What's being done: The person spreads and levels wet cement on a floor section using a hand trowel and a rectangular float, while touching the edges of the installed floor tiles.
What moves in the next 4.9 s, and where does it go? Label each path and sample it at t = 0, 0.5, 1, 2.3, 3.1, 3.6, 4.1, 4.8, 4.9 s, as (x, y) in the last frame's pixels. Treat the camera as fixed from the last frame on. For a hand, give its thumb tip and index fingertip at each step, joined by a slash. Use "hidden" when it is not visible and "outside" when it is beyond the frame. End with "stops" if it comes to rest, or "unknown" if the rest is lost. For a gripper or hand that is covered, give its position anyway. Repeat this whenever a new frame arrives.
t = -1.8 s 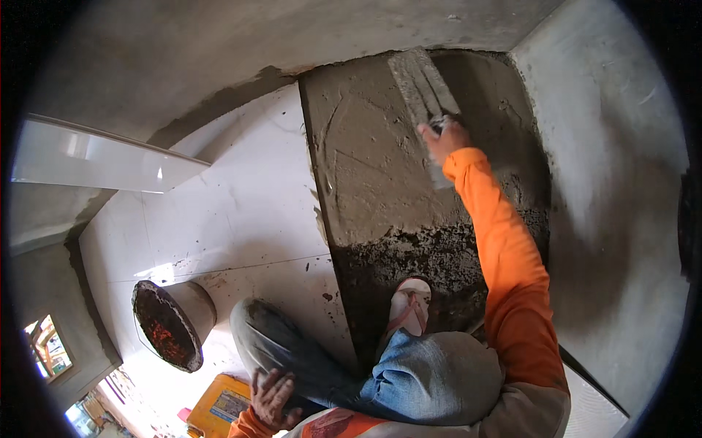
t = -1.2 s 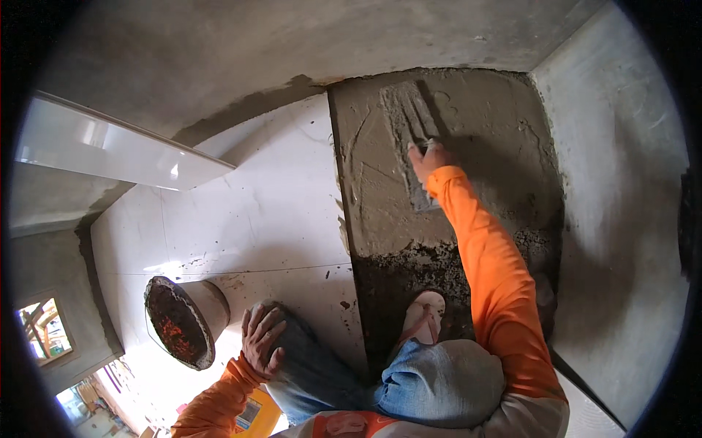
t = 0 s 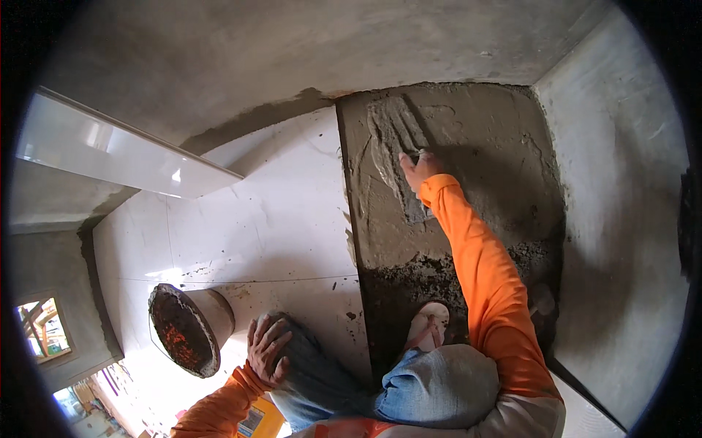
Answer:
rectangular cement float: (407, 151) (425, 151) (433, 133) (447, 138) (450, 131) (452, 129) (453, 126) (452, 135) (463, 150)
right hand: (400, 149)/(417, 153) (416, 155)/(439, 152) (417, 139)/(441, 140) (440, 158)/(459, 140) (446, 152)/(462, 135) (448, 149)/(462, 130) (454, 145)/(467, 121) (455, 143)/(470, 122) (478, 166)/(491, 145)

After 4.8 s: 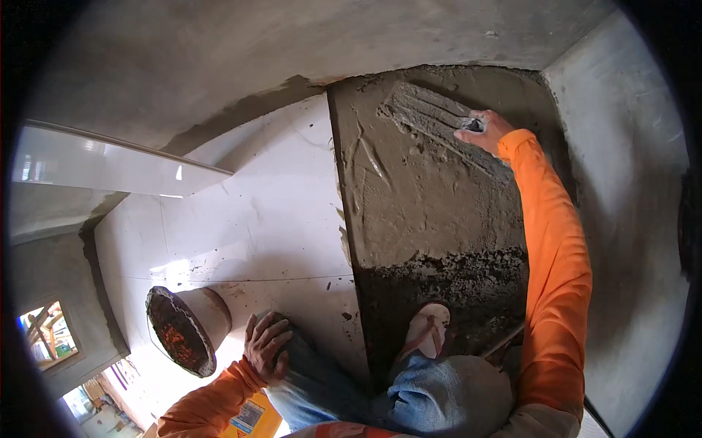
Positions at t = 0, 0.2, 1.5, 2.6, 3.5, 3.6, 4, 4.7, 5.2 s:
rectangular cement float: (453, 126) (465, 143) (469, 127) (462, 184) (382, 152) (367, 141) (530, 133) (524, 125) (483, 122)
left hand: (285, 355)/(289, 335) (285, 355)/(291, 335) (333, 203)/(323, 189) (371, 378)/(375, 369) (278, 351)/(283, 328) (277, 352)/(281, 330) (282, 349)/(285, 327) (299, 352)/(298, 331) (295, 354)/(296, 333)
right hand: (456, 135)/(473, 112) (481, 162)/(496, 137) (456, 137)/(476, 135) (470, 209)/(486, 193) (369, 166)/(381, 173) (361, 154)/(382, 154) (513, 118)/(513, 140) (521, 114)/(521, 131) (477, 118)/(487, 130)

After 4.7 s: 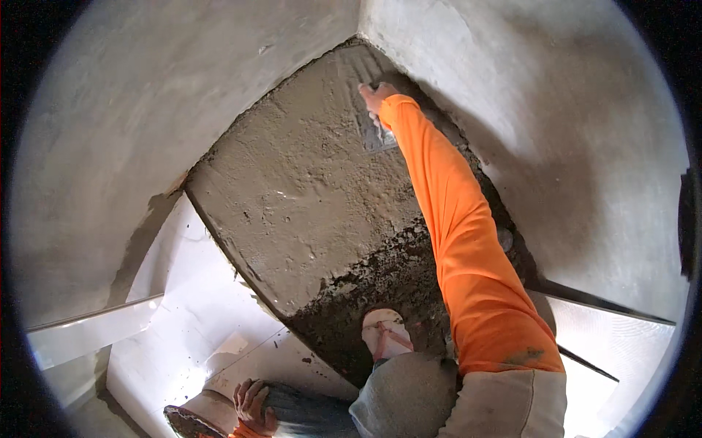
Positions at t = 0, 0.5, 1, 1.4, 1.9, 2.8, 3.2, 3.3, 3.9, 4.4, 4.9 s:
rectangular cement float: (369, 95) (328, 120) (428, 166) (451, 187) (433, 133) (418, 113) (438, 138) (452, 129) (453, 123) (427, 180) (398, 198)
right hand: (358, 87)/(371, 102) (317, 122)/(339, 123) (410, 160)/(427, 166) (454, 186)/(450, 199) (438, 136)/(453, 123) (418, 118)/(434, 111) (441, 149)/(457, 141) (448, 144)/(468, 136) (446, 142)/(464, 128) (436, 181)/(450, 162) (419, 215)/(431, 194)

